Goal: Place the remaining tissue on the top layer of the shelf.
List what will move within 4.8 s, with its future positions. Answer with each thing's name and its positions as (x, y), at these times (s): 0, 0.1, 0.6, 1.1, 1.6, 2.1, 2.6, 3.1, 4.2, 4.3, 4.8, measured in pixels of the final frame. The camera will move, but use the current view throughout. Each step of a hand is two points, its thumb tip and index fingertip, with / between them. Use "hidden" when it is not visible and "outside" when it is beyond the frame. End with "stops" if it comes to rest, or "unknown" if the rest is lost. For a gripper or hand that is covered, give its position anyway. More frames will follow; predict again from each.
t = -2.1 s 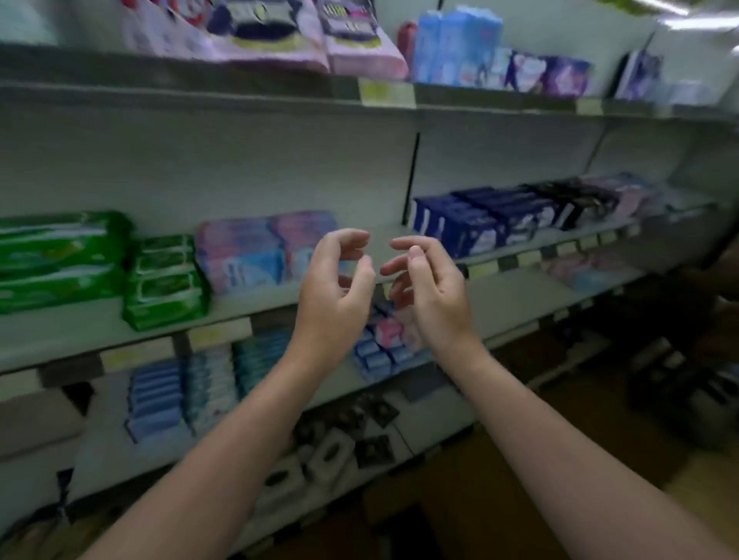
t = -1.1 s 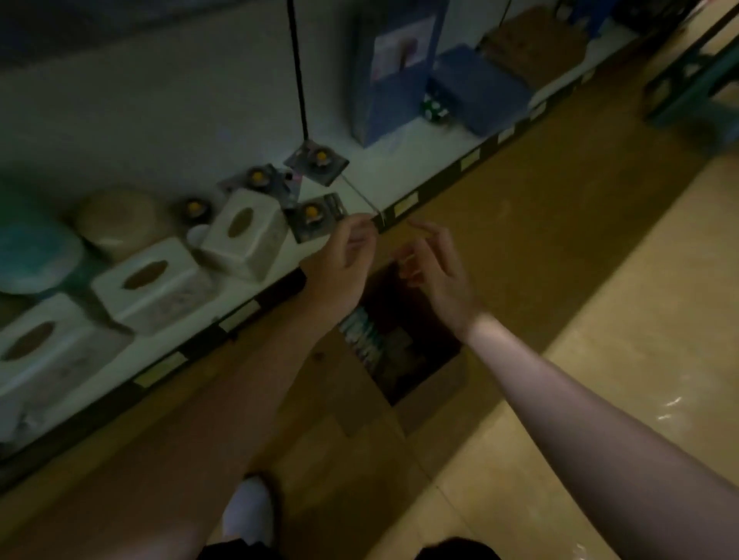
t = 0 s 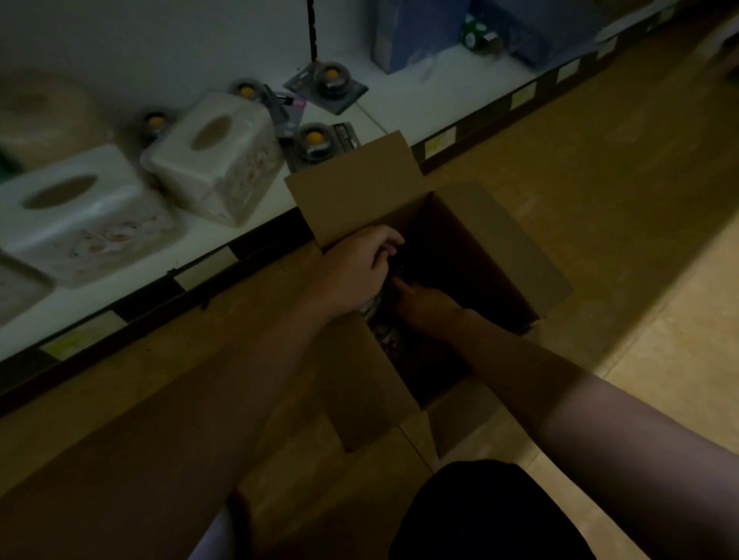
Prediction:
white and teal tissue packs: (383, 323) (384, 323) (382, 325) (410, 335) (432, 283) (414, 239) (426, 224) hidden hidden hidden hidden
left hand: (386, 249)/(404, 240) (386, 250)/(403, 241) (383, 252)/(400, 244) (386, 254)/(399, 250) (421, 219)/(419, 225) (412, 214)/(378, 180) (410, 198)/(388, 159) unknown
right hand: (392, 299)/(390, 279) (386, 305)/(381, 287) (375, 314)/(361, 300) (412, 297)/(396, 285) (442, 227)/(435, 236) (419, 203)/(429, 203) (434, 183)/(450, 171) unknown

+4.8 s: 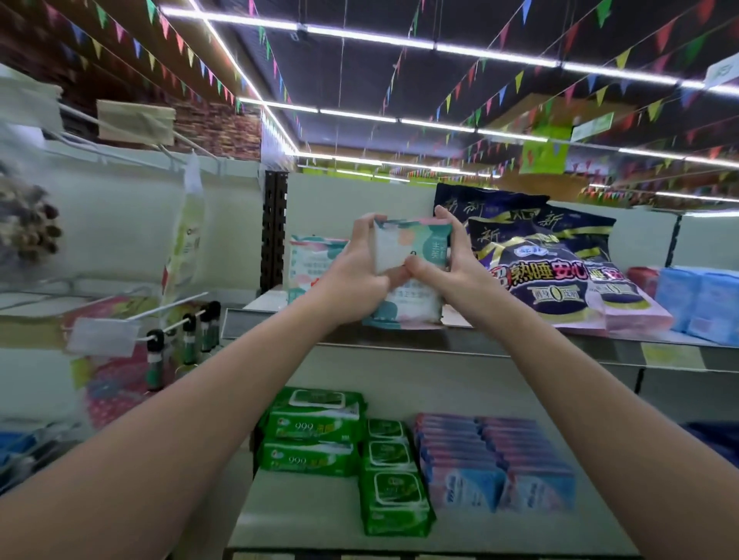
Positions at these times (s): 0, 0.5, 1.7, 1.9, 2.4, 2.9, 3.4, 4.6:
white and teal tissue packs: (410, 272) (391, 282) (381, 285) (382, 284) (382, 281) (382, 281) hidden hidden
white and teal tissue pack with red cross: hidden (310, 273) (329, 280) (330, 276) outside stops
left hand: (415, 264)/(391, 219) (369, 266)/(363, 226) (360, 272)/(290, 225) (359, 274)/(318, 220) (354, 272)/(332, 237) (575, 384)/(553, 345) outside outside
right hand: (407, 261)/(432, 208) (386, 275)/(411, 234) (357, 264)/(384, 262) (361, 282)/(392, 265) (387, 264)/(415, 251) (615, 384)/(593, 383) outside outside

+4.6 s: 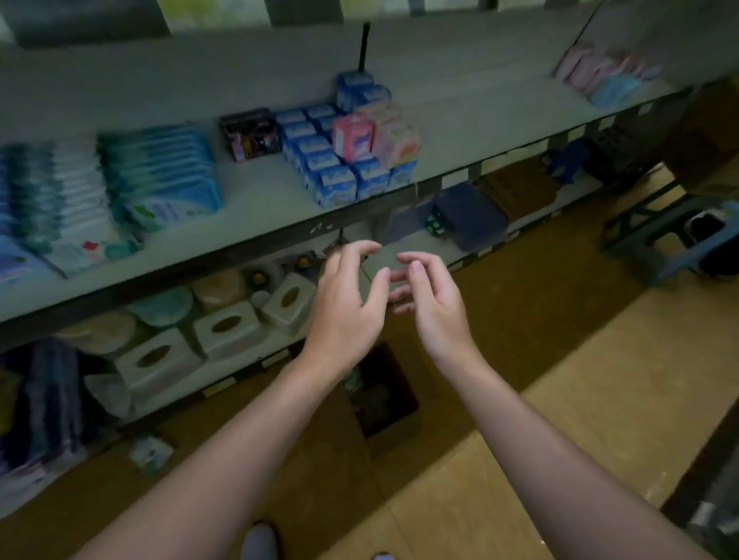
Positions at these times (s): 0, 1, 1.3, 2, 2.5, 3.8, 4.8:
stack of white and teal tissue packs: hidden (353, 386) (353, 386) (354, 388) (362, 381) (230, 403) (146, 434)
left hand: (384, 267)/(380, 242) (354, 362)/(355, 351) (348, 369)/(357, 360) (345, 373)/(354, 364) (369, 387)/(360, 355) (219, 383)/(207, 369) (127, 423)/(139, 414)
right hand: (412, 263)/(396, 259) (363, 372)/(359, 363) (354, 387)/(348, 365) (356, 388)/(351, 370) (364, 380)/(363, 352) (226, 373)/(225, 358) (139, 420)/(149, 399)

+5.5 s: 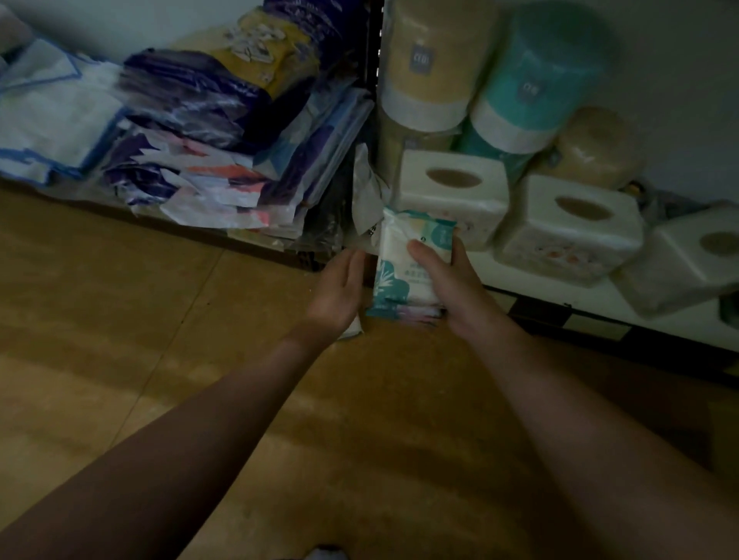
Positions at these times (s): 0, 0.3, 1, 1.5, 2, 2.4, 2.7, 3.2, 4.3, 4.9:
white and teal tissue pack with red cross: (350, 328) (337, 308) (347, 328) (358, 315) (416, 281) (490, 315) (515, 286) (515, 293) hidden hidden
stack of white and teal tissue packs: (412, 266) (421, 269) (430, 285) (449, 292) (499, 306) (530, 326) (509, 353) (508, 361) hidden hidden
left hand: (363, 254)/(377, 265) (356, 345)/(354, 290) (352, 327)/(322, 310) (355, 324)/(344, 300) (406, 263)/(411, 241) (543, 276)/(532, 240) (579, 250)/(524, 183) (552, 255)/(517, 262) unknown
right hand: (407, 244)/(421, 232) (418, 249)/(431, 238) (430, 262)/(440, 252) (447, 268)/(457, 259) (495, 281)/(511, 271) (506, 285)/(509, 268) (532, 279)/(523, 275) (590, 260)/(518, 277) unknown

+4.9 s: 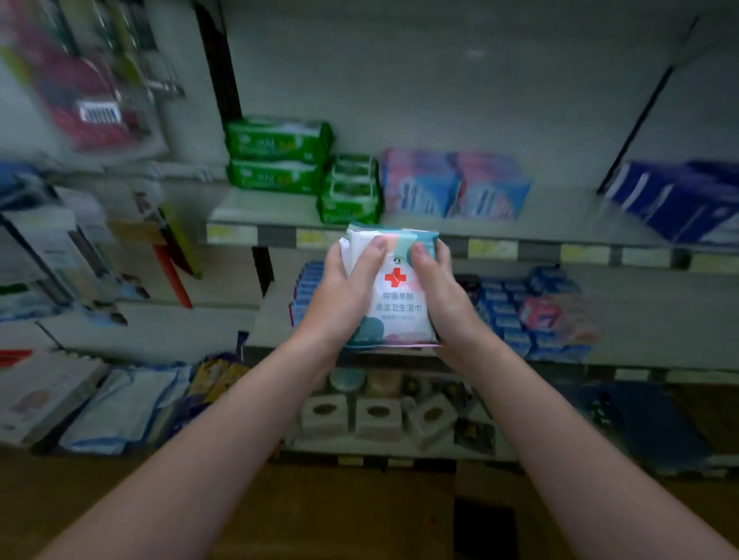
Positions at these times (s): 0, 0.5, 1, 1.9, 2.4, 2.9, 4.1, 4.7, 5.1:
white and teal tissue pack with red cross: (394, 289) (350, 7) outside outside outside outside outside outside outside
stack of white and teal tissue packs: (390, 344) (353, 136) outside outside outside outside outside outside outside
left hand: (380, 242)/(374, 246) outside outside outside outside outside outside outside outside
right hand: (410, 248)/(407, 242) outside outside outside outside outside outside outside outside

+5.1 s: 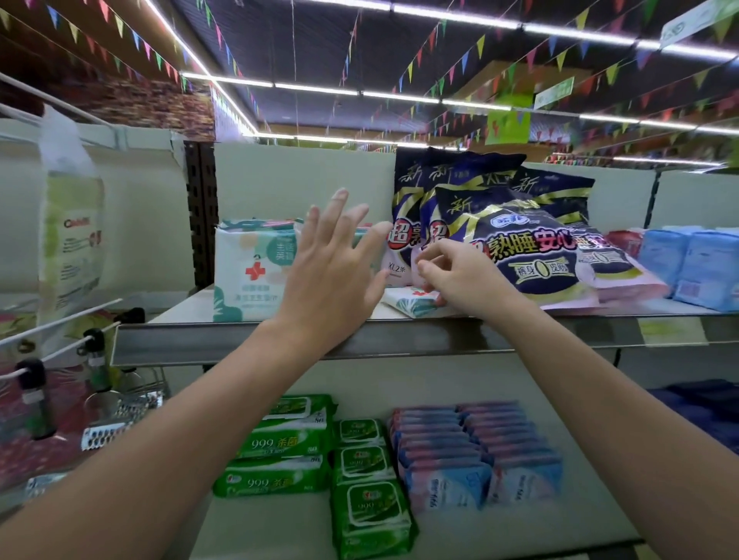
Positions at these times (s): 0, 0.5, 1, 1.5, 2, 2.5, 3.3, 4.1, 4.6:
white and teal tissue pack with red cross: (367, 268) (367, 268) (367, 268) (367, 268) (367, 268) (367, 268) (340, 273) (347, 275) (348, 274)
white and teal tissue pack with red cross: (412, 301) (390, 302) (402, 300) (407, 261) (338, 221) (295, 237) (270, 276) stops
left hand: (377, 271)/(379, 230) (372, 274)/(370, 234) (370, 276)/(370, 236) (349, 266)/(358, 234) (312, 183)/(295, 160) (264, 225)/(246, 183) (272, 283)/(243, 224) (269, 287)/(220, 202) (272, 261)/(225, 209)
right hand: (419, 260)/(415, 261) (389, 304)/(408, 270) (381, 289)/(411, 272) (409, 241)/(435, 204) (329, 207)/(366, 166) (270, 227)/(313, 170) (316, 266)/(313, 233) (316, 277)/(350, 209) (310, 309)/(351, 221)

